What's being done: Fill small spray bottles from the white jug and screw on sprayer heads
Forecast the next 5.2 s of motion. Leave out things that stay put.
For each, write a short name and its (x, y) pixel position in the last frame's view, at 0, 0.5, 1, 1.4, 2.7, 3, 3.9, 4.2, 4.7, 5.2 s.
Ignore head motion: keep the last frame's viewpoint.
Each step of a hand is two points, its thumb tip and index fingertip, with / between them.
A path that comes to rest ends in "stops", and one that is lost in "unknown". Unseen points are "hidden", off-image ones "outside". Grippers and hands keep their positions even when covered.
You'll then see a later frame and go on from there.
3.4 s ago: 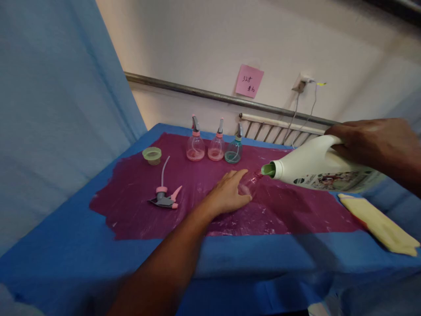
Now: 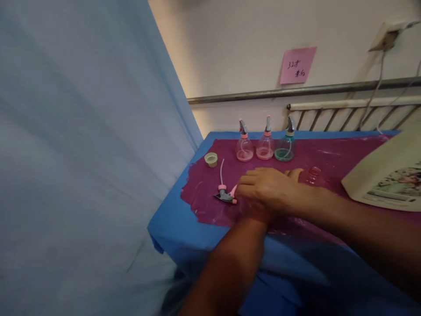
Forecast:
clear pink spray bottle: hidden (311, 181) (303, 184) (302, 183) stops
pink and grey sprayer head: (226, 196) (222, 200) (369, 76) (391, 113) (316, 159) (312, 155) (311, 154) (309, 154) (316, 152) (314, 152)
right hand: (242, 193)/(247, 198) (221, 197)/(220, 195) (323, 106)/(336, 76) (347, 133)/(351, 118) (311, 166)/(307, 160) (306, 165)/(311, 163) (310, 164)/(305, 162) (303, 164)/(310, 162) (316, 161)/(307, 150) (311, 164)/(314, 144)

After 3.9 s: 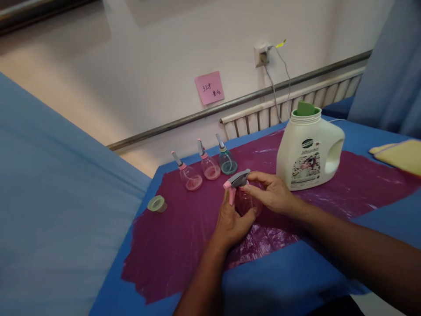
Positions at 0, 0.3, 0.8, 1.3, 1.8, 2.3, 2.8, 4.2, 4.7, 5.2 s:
clear pink spray bottle: (247, 201) (246, 202) (246, 201) (247, 201) (247, 202) (247, 201) (247, 201) (247, 201) (250, 201) (250, 183)
pink and grey sprayer head: (237, 180) (237, 180) (238, 179) (238, 179) (238, 180) (238, 180) (238, 179) (239, 178) (242, 178) (249, 151)
left hand: (257, 208)/(244, 181) (256, 205)/(244, 181) (257, 206)/(244, 181) (256, 206)/(247, 181) (255, 207)/(245, 182) (257, 207)/(246, 182) (257, 206)/(247, 181) (258, 207)/(244, 180) (250, 215)/(239, 182) (231, 191)/(225, 176)
right hand: (242, 188)/(240, 185) (238, 190)/(246, 182) (243, 186)/(237, 173) (242, 189)/(241, 165) (241, 188)/(240, 171) (244, 187)/(242, 161) (240, 191)/(242, 167) (244, 193)/(237, 177) (257, 219)/(241, 191) (251, 193)/(244, 163)

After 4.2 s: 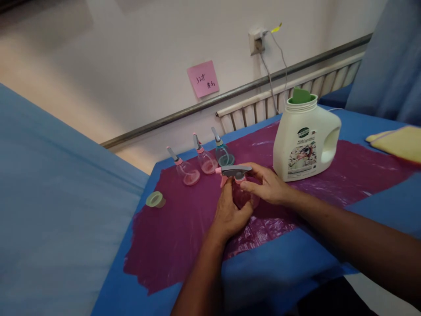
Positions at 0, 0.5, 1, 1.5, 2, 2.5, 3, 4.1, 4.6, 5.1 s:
clear pink spray bottle: (244, 194) (247, 194) (246, 177) (241, 183) (242, 183) (238, 190) stops
pink and grey sprayer head: (234, 171) (238, 172) (244, 144) (230, 161) (231, 160) (226, 166) stops
left hand: (255, 199)/(240, 173) (247, 207)/(236, 175) (228, 185)/(222, 170) (230, 187)/(229, 176) (230, 187)/(229, 177) (225, 193)/(207, 169) (230, 203)/(215, 175) unknown
right hand: (240, 186)/(233, 170) (253, 211)/(238, 184) (247, 185)/(240, 156) (239, 193)/(236, 169) (240, 193)/(236, 171) (252, 175)/(250, 147) (246, 194)/(240, 166) unknown

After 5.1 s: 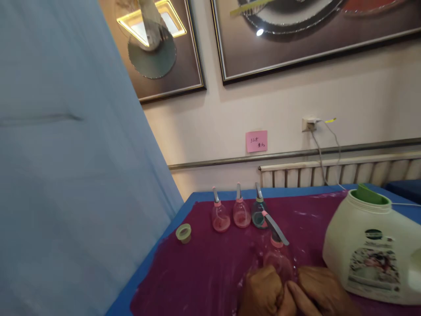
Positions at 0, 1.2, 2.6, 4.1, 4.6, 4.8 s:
left hand: (282, 287)/(273, 304) (297, 305)/outside (299, 304)/outside (300, 304)/outside (283, 268)/(279, 280) (281, 263)/(269, 238)

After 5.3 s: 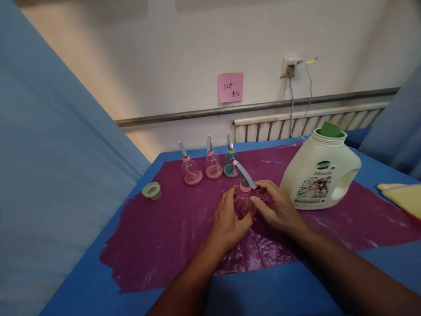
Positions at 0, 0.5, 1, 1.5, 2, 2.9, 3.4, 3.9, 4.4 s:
clear pink spray bottle: (244, 202) (248, 204) (254, 214) (248, 205) stops
pink and grey sprayer head: (244, 176) (248, 179) (258, 184) (226, 170) (235, 174) (249, 180) (250, 185) (255, 189) (258, 189)
left hand: (250, 214)/(238, 187) (257, 215)/(242, 189) (265, 227)/(258, 200) (252, 217)/(240, 188) unknown
right hand: (253, 198)/(251, 187) (251, 197)/(250, 186) (250, 200)/(256, 195) (286, 190)/(264, 187) (262, 187)/(261, 186) (248, 197)/(254, 174) (250, 197)/(258, 172) (251, 197)/(260, 170) (248, 202)/(258, 171)

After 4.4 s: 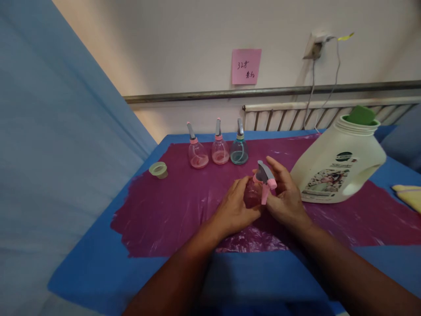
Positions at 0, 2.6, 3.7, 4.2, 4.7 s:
white detergent jug: (336, 162) (336, 162) (362, 172) (379, 168) (324, 167)
clear pink spray bottle: (254, 193) (256, 182) (253, 191) (254, 193) (254, 205)
pink and grey sprayer head: (265, 176) (164, 228) stops
left hand: (263, 207)/(258, 181) (257, 203)/(253, 178) (259, 204)/(250, 175) (261, 206)/(249, 174) (259, 214)/(246, 180)
right hand: (253, 188)/(266, 158) (238, 213)/(224, 205) (389, 171)/(383, 171) outside/(406, 161) (355, 152)/(352, 158)

